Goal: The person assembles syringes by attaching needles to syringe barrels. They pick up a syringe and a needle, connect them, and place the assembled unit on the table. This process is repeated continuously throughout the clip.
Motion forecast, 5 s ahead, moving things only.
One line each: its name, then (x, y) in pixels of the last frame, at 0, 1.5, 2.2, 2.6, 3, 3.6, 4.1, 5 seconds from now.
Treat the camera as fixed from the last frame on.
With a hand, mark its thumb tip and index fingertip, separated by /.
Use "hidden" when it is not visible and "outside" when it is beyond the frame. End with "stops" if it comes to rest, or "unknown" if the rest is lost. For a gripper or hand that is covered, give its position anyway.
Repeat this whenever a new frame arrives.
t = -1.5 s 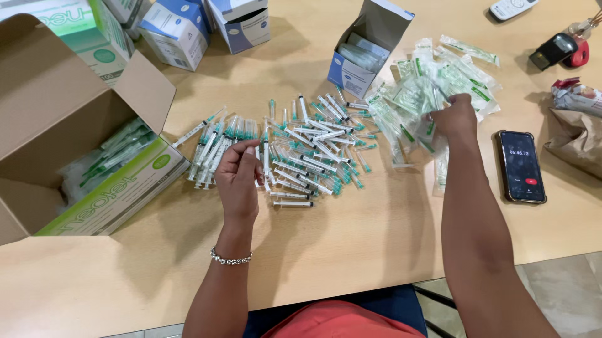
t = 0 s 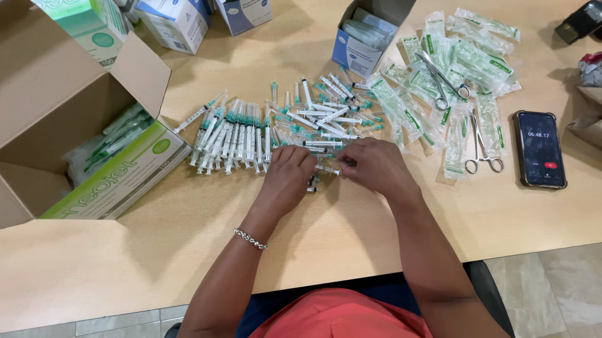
clear plastic syringe: (325, 169) (281, 154) (297, 167) (309, 174) (209, 121) hidden hidden hidden
capped needle with green hub: hidden (317, 156) (324, 161) (331, 168) (222, 96) hidden hidden hidden
clear plastic syringe: hidden hidden hidden hidden hidden hidden (296, 159) (307, 153)
left hand: (317, 165)/(314, 162) (287, 148)/(266, 148) (309, 167)/(312, 156) (315, 176)/(319, 162) (212, 139)/(210, 112) (286, 154)/(287, 150) (294, 143)/(297, 137) (299, 157)/(301, 148)
right hand: (339, 164)/(346, 160) (321, 157)/(321, 152) (328, 159)/(324, 155) (333, 162)/(324, 166) (340, 146)/(338, 134) (328, 162)/(328, 151) (334, 155)/(338, 151) (335, 150)/(332, 148)

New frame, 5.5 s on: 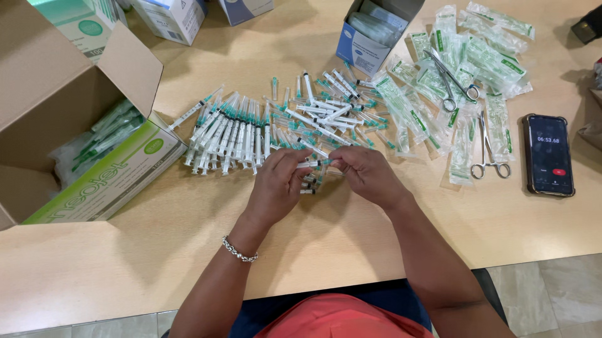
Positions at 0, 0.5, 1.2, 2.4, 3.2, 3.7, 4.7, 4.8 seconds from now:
clear plastic syringe: (307, 164) (285, 152) hidden hidden hidden hidden hidden hidden
capped needle with green hub: (329, 162) (296, 145) hidden hidden hidden hidden hidden hidden
clear plastic syringe: hidden hidden (297, 170) (304, 162) (314, 163) (310, 167) (224, 140) (205, 110)
capped needle with green hub: hidden hidden (319, 176) (330, 158) (334, 154) (325, 160) (224, 96) (213, 89)
left hand: (310, 166)/(312, 153) (284, 154)/(292, 147) (283, 164)/(290, 165) (307, 165)/(312, 151) (312, 172)/(321, 155) (310, 174)/(319, 158) (239, 143)/(244, 143) (211, 126)/(217, 108)
right hand: (333, 159)/(327, 159) (338, 154)/(336, 138) (315, 173)/(316, 168) (330, 164)/(334, 131) (343, 151)/(338, 142) (334, 156)/(331, 160) (322, 161)/(320, 156) (315, 159)/(314, 154)

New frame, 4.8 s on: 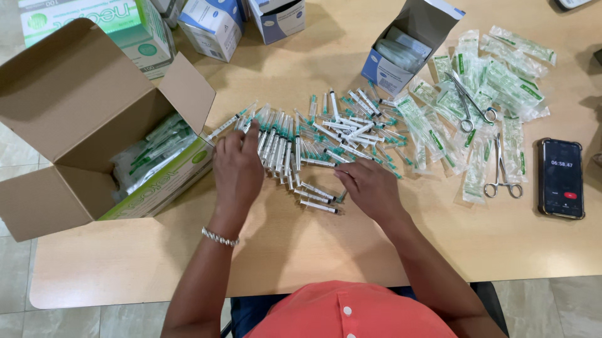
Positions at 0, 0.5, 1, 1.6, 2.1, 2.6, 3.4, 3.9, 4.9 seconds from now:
clear plastic syringe: hidden hidden (283, 183) (291, 181) (307, 183) (310, 182) (316, 190) (231, 132) (228, 127)
capped needle with green hub: hidden hidden (310, 154) (332, 160) (339, 167) (333, 171) (331, 183) (246, 112) (241, 103)
left hand: (250, 142)/(255, 126) (315, 182)/(314, 160) (275, 191)/(276, 179) (286, 188)/(289, 180) (305, 190)/(304, 183) (306, 189)/(309, 179) (315, 198)/(318, 184) (238, 156)/(235, 129) (310, 195)/(307, 196)
right hand: (338, 173)/(338, 167) (326, 173)/(327, 163) (305, 154)/(308, 146) (327, 169)/(333, 161) (336, 170)/(339, 165) (338, 169)/(334, 168) (334, 177)/(332, 185) (322, 168)/(321, 165) (303, 145)/(302, 133)

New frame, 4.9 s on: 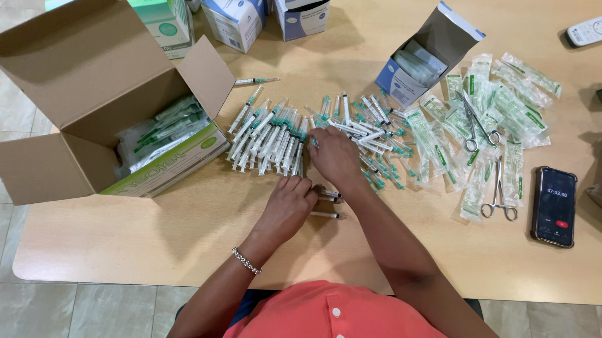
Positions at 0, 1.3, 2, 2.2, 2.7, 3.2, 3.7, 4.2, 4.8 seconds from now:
clear plastic syringe: (325, 194) (309, 182) (308, 189) (317, 192) (286, 144) hidden hidden hidden hidden
capped needle with green hub: (314, 142) (333, 175) (328, 186) (332, 189) (295, 124) hidden hidden hidden hidden
clear plastic syringe: (323, 214) (323, 214) (323, 214) (323, 214) (323, 214) (332, 220) (324, 206) (316, 189) (313, 191)
capped needle with green hub: hidden hidden hidden hidden hidden (318, 137) (330, 139) (335, 177) (329, 181)
left hand: (313, 196)/(311, 197) (304, 189)/(311, 177) (308, 192)/(313, 180) (312, 200)/(318, 187) (294, 153)/(298, 145) (332, 207)/(327, 203) (317, 210)/(314, 206) (306, 196)/(314, 190) (311, 197)/(315, 185)
right hand: (311, 146)/(312, 134) (338, 172)/(331, 173) (330, 182)/(323, 183) (333, 182)/(328, 186) (347, 165)/(348, 159) (317, 139)/(318, 133) (325, 139)/(333, 140) (337, 173)/(332, 172) (332, 176)/(328, 177)

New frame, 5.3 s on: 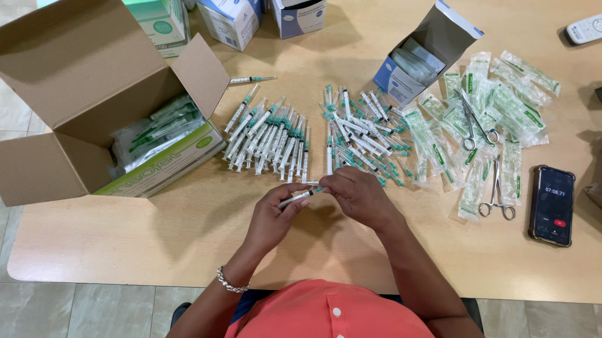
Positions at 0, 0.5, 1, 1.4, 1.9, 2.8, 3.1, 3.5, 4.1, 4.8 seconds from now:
clear plastic syringe: (296, 198) (312, 202) (307, 151) (309, 154) hidden hidden hidden hidden hidden hidden
capped needle with green hub: (322, 189) (329, 196) (309, 129) (318, 128) hidden hidden hidden hidden hidden hidden
clear plastic syringe: (314, 183) (314, 183) (314, 183) (340, 182) (323, 187) (327, 190) (318, 195) (327, 197) (313, 168) hidden
capped needle with green hub: hidden hidden hidden hidden (340, 173) (339, 179) (335, 184) (338, 189) (316, 146) hidden
clear plastic syringe: hidden hidden hidden hidden hidden hidden hidden hidden (349, 173) (327, 177)
left hand: (309, 199)/(308, 185) (312, 209)/(320, 194) (313, 168)/(312, 154) (326, 193)/(323, 182) (308, 195)/(302, 189) (310, 195)/(319, 193) (319, 198)/(322, 192) (325, 199)/(323, 190) (308, 178)/(317, 162) (326, 178)/(328, 181)
right hand: (325, 186)/(321, 185) (331, 189)/(327, 192) (353, 170)/(353, 166) (354, 169)/(355, 167) (337, 174)/(345, 175) (342, 176)/(338, 175) (336, 180)/(334, 182) (337, 184)/(332, 188) (360, 165)/(358, 158) (329, 186)/(330, 181)

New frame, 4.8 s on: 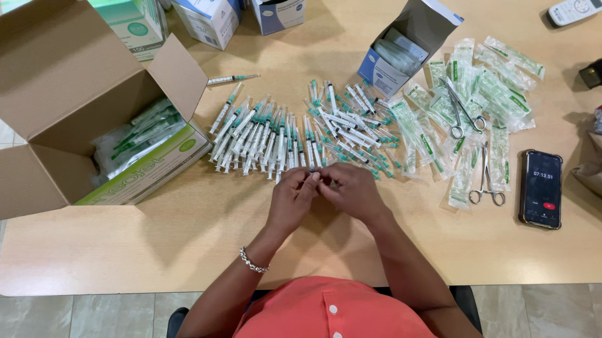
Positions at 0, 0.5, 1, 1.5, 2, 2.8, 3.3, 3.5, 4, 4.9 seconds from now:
clear plastic syringe: (315, 174) (294, 172) (310, 181) (313, 190) (312, 193) (295, 158) hidden hidden hidden hidden
capped needle with green hub: hidden (338, 167) (342, 164) (330, 181) (329, 187) (296, 139) hidden hidden hidden hidden
clear plastic syringe: hidden hidden hidden hidden hidden hidden hidden (352, 150) (362, 146) (323, 179)
capped needle with green hub: hidden hidden hidden hidden hidden hidden (366, 158) (380, 151) (389, 141) (344, 167)
left hand: (314, 175)/(317, 178) (295, 175)/(304, 167) (309, 184)/(314, 172) (313, 193)/(319, 181) (314, 196)/(315, 186) (303, 168)/(306, 158) (311, 169)/(301, 164) (327, 162)/(325, 156) (354, 152)/(353, 150) (319, 187)/(325, 173)
right hand: (317, 183)/(318, 177) (335, 172)/(346, 171) (342, 167)/(340, 163) (332, 180)/(330, 180) (330, 184)/(327, 189) (339, 167)/(341, 157) (355, 158)/(357, 152) (371, 147)/(372, 145) (393, 140)/(392, 139) (351, 162)/(352, 157)

